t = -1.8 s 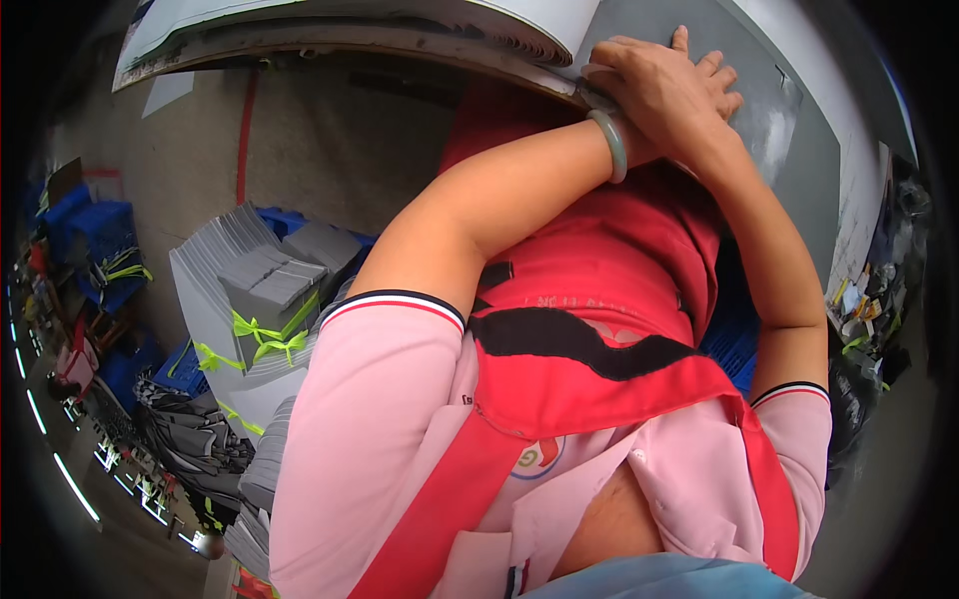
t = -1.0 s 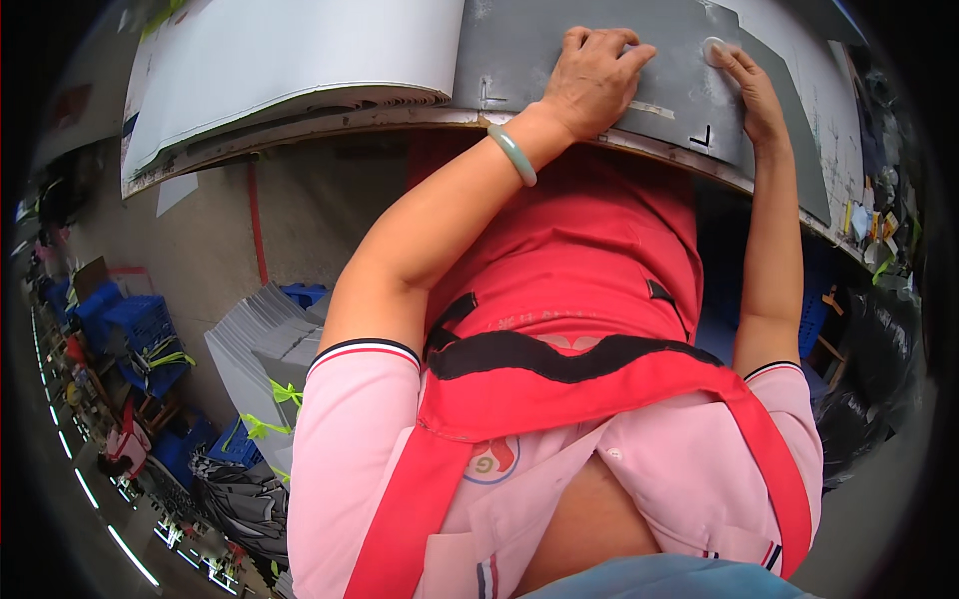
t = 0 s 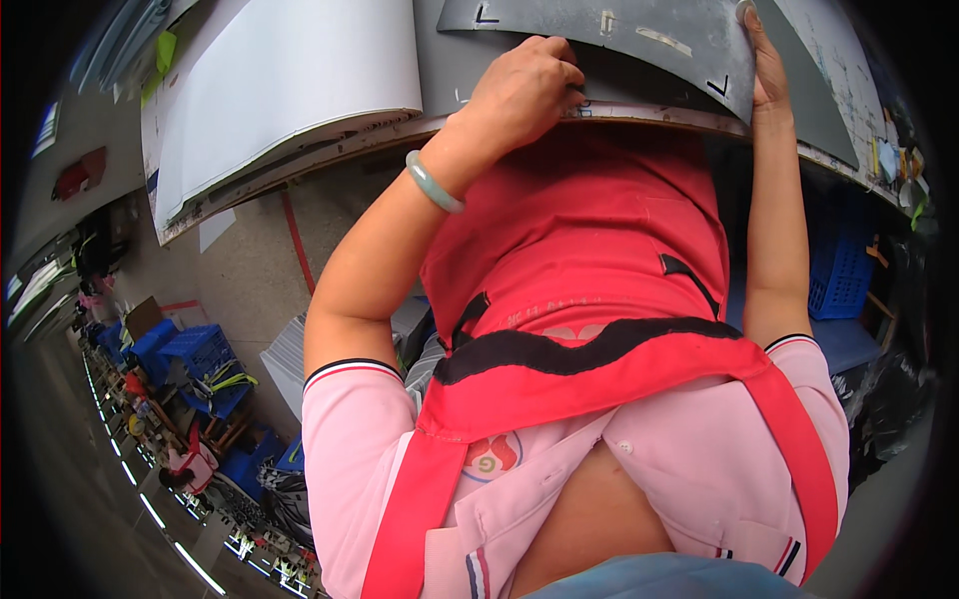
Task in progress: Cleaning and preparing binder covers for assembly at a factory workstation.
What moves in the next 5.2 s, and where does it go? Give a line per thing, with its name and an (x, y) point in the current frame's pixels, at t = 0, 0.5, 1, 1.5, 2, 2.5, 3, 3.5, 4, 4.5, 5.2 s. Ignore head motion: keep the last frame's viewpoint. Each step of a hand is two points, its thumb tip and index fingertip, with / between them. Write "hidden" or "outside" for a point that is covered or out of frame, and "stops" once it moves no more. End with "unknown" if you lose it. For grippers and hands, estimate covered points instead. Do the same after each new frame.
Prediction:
dark gray slotted template: (629, 22) (629, 27) (632, 21) outside outside (582, 19) (568, 36) (568, 40) (562, 39) (578, 15) (553, 24)
round white chalk: (743, 10) (741, 15) (750, 16) (861, 79) (828, 41) outside outside outside outside outside (687, 89)
gray sheet with white back: (614, 78) (613, 81) (619, 75) (494, 49) (284, 72) (292, 84) stops
left hand: (579, 96)/(574, 82) (581, 99)/(573, 83) (577, 91)/(605, 71) outside (183, 159)/(197, 164) (264, 95)/(256, 92) (491, 113)/(488, 94) (480, 108)/(479, 98) (481, 108)/(476, 100) (597, 60)/(589, 58) (612, 45)/(613, 17)
right hand: (749, 11)/outside (748, 12)/outside (769, 14)/outside (859, 78)/(839, 49) (829, 53)/(806, 29) outside outside outside/(689, 11) (683, 0)/(682, 7) outside (688, 92)/(687, 86)

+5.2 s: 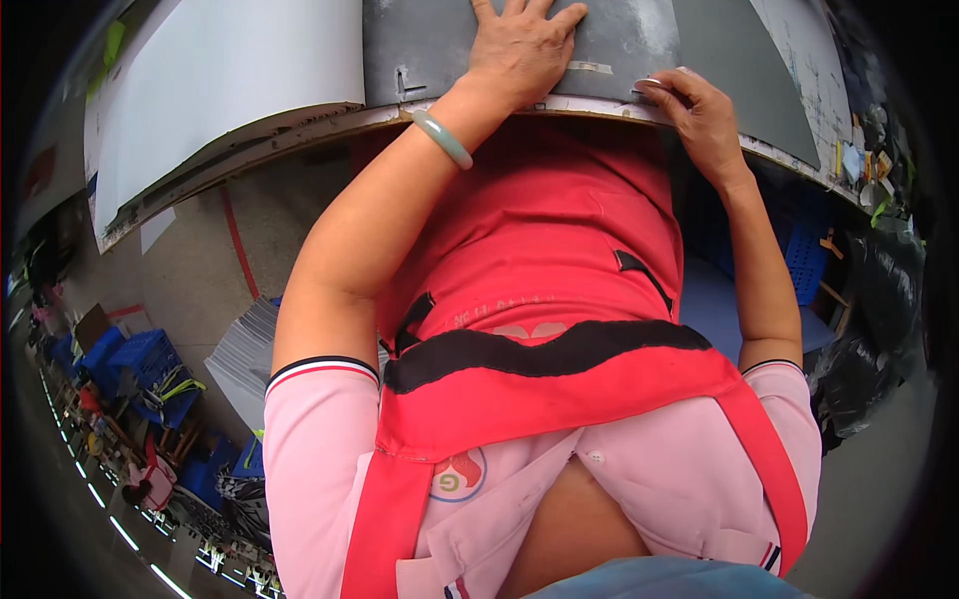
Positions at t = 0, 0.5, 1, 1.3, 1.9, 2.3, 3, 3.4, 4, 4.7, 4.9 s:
round white chalk: (649, 84) (666, 86) (665, 8) outside outside outside outside outside (431, 89) (430, 70) outside
right hand: (650, 88)/(649, 81) (662, 79)/(664, 72) (660, 6)/(661, 6) outside outside outside outside outside (418, 71)/(424, 64) (435, 55)/(444, 37) outside

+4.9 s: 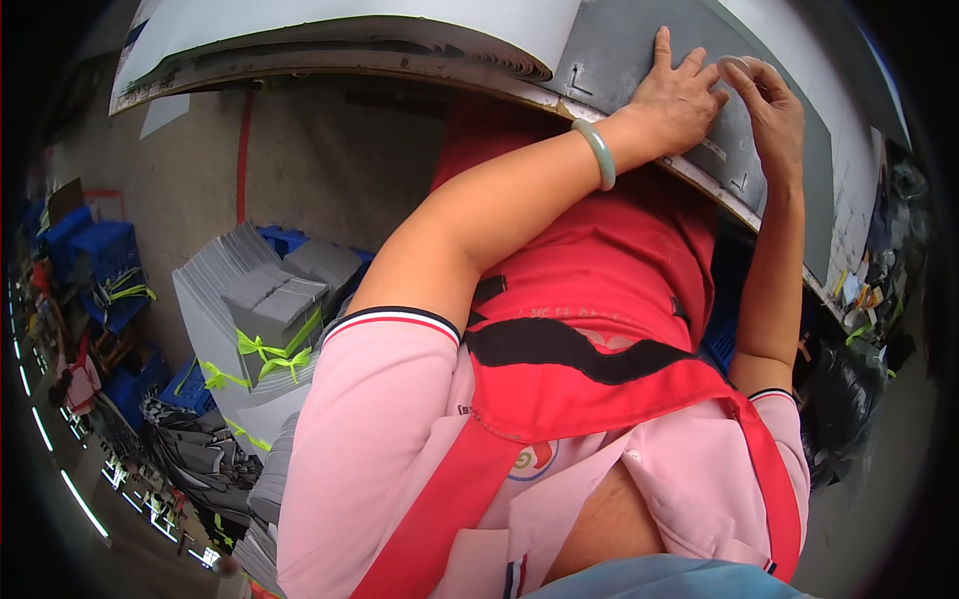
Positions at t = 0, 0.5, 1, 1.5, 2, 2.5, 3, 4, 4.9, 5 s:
dark gray slotted template: (689, 72) (685, 79) (760, 106) (733, 100) (723, 95) (803, 132) (757, 69) (685, 78) (670, 86) (671, 87)
round white chalk: (733, 67) (780, 109) (810, 139) (811, 138) (806, 137) (857, 201) (830, 192) (773, 106) stops
gray sheet with white back: (817, 180) (817, 180) (683, 107) (684, 129) (685, 130) (662, 90) outside outside stops
left hand: (710, 107)/(711, 85) (709, 109)/(721, 94) (656, 143)/(669, 121) (655, 139)/(660, 124) (633, 116)/(667, 115) (823, 217)/(829, 205) unknown
right hand: (721, 70)/(721, 63) (787, 110)/(779, 106) (814, 146)/(792, 119) (815, 143)/(795, 113) (816, 149)/(809, 127) (857, 211)/(845, 174) (830, 195)/(822, 171) (774, 102)/(767, 106) (767, 108)/(764, 117) (767, 109)/(764, 116)

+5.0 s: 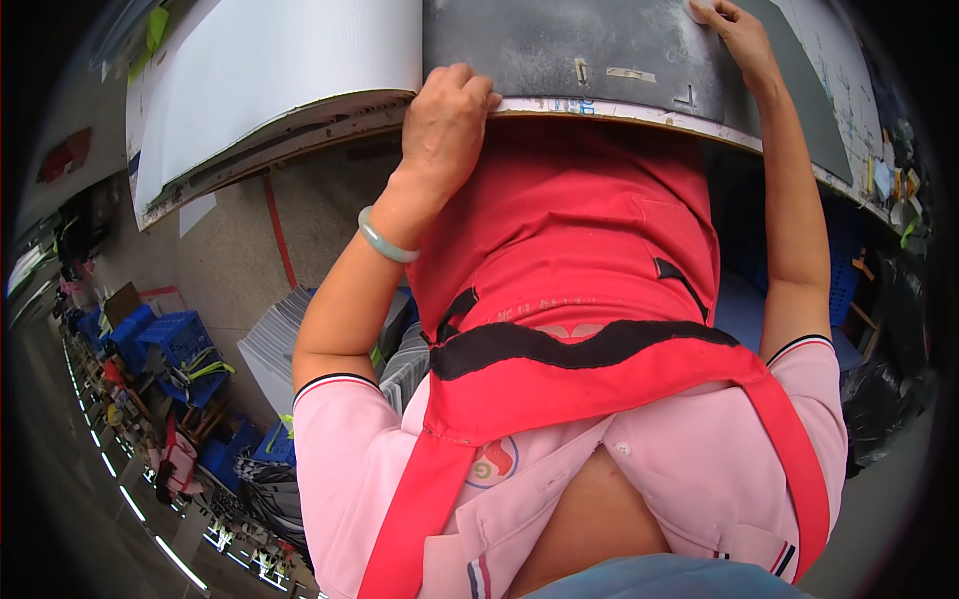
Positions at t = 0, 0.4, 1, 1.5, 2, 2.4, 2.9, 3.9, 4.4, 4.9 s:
dark gray slotted template: (577, 37) (572, 35) (584, 10) (561, 21) stops
round white chalk: (698, 9) (698, 9) (698, 8) (696, 72) (698, 95) (705, 106) outside outside hidden hidden
left hand: (492, 96)/(485, 90) (490, 98)/(483, 93) (610, 53)/(599, 54) (607, 35)/(607, 8) (613, 45)/(618, 17) (615, 42)/(617, 16) (611, 53)/(621, 26) (616, 51)/(626, 26) stops
right hand: (698, 11)/(700, 21) (694, 11)/(695, 17) (691, 6)/(691, 8) (690, 76)/(690, 76) (698, 98)/(699, 96) (699, 91)/(705, 93) outside outside outside outside

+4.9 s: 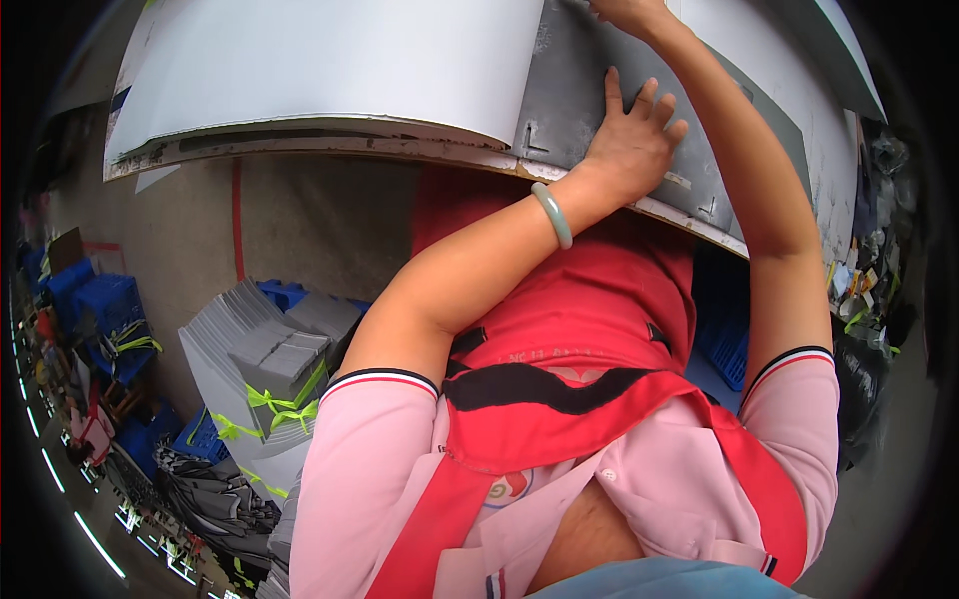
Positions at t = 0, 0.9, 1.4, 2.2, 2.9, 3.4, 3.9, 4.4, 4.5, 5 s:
dark gray slotted template: (632, 102) (632, 102) (632, 102) (632, 102) (774, 148) (820, 166) (843, 172) (736, 135) (728, 138) (666, 123)
round white chalk: hidden (546, 132) (538, 129) (745, 118) (821, 161) (847, 178) (841, 204) (810, 203) (808, 204) (767, 136)
gray sheet with white back: (787, 147) (787, 147) (787, 147) (787, 147) (663, 139) (660, 114) (642, 91) outside outside (349, 26)
left hand: (664, 143)/(679, 123) (677, 153)/(683, 121) (676, 148)/(682, 116) (668, 137)/(672, 117) (626, 182)/(634, 163) (706, 204)/(716, 201) (763, 195)/(747, 177) unknown
right hand: outside (539, 114)/(546, 115) (543, 128)/(547, 107) (742, 121)/(745, 121) (819, 171)/(798, 140) (848, 195)/(835, 161) (839, 206)/(833, 185) (806, 200)/(794, 180) (807, 209)/(795, 190) (765, 135)/(757, 136)

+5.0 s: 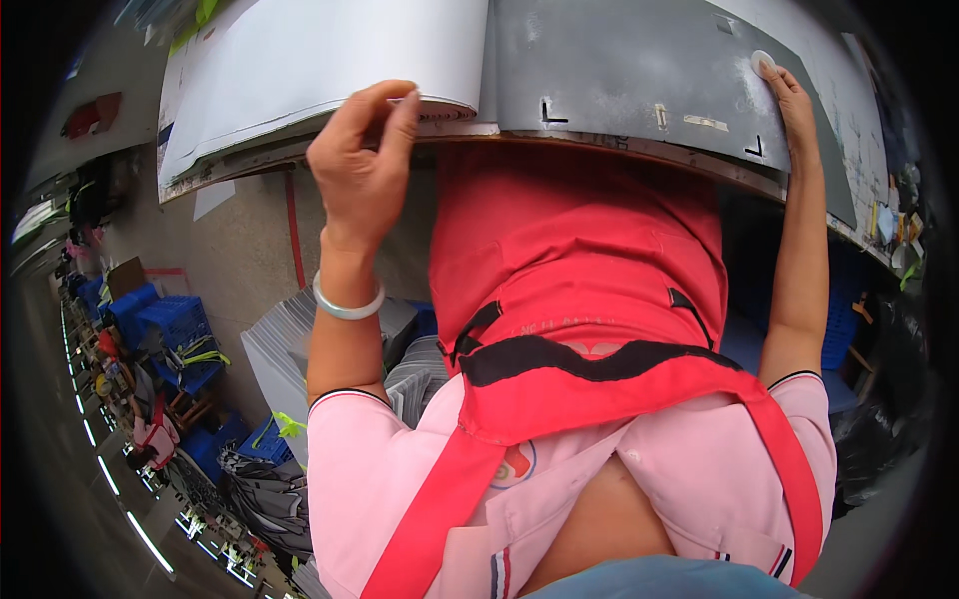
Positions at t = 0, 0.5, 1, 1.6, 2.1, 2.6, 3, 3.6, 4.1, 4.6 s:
dark gray slotted template: (641, 67) (608, 72) (606, 78) (599, 77) (605, 73) (604, 64) stops
round white chalk: (761, 63) (726, 49) (727, 52) hidden hidden (726, 54) (715, 121) (726, 133) (735, 112) (699, 8)
left hand: (398, 103)/(394, 96) (537, 123)/(540, 103) (536, 123)/(538, 113) (533, 124)/(538, 114) (536, 122)/(539, 112) (635, 77)/(628, 71) (639, 67)/(629, 66) (639, 71)/(629, 66) (638, 69)/(628, 65) (633, 79)/(636, 53)
right hand: (758, 62)/(752, 66) (726, 50)/(730, 63) (725, 53)/(730, 66) (724, 55)/(729, 67) (725, 53)/(730, 66) (724, 57)/(725, 59) (717, 126)/(712, 122) (720, 140)/(721, 127) (727, 114)/(726, 104) (699, 9)/(703, 13)

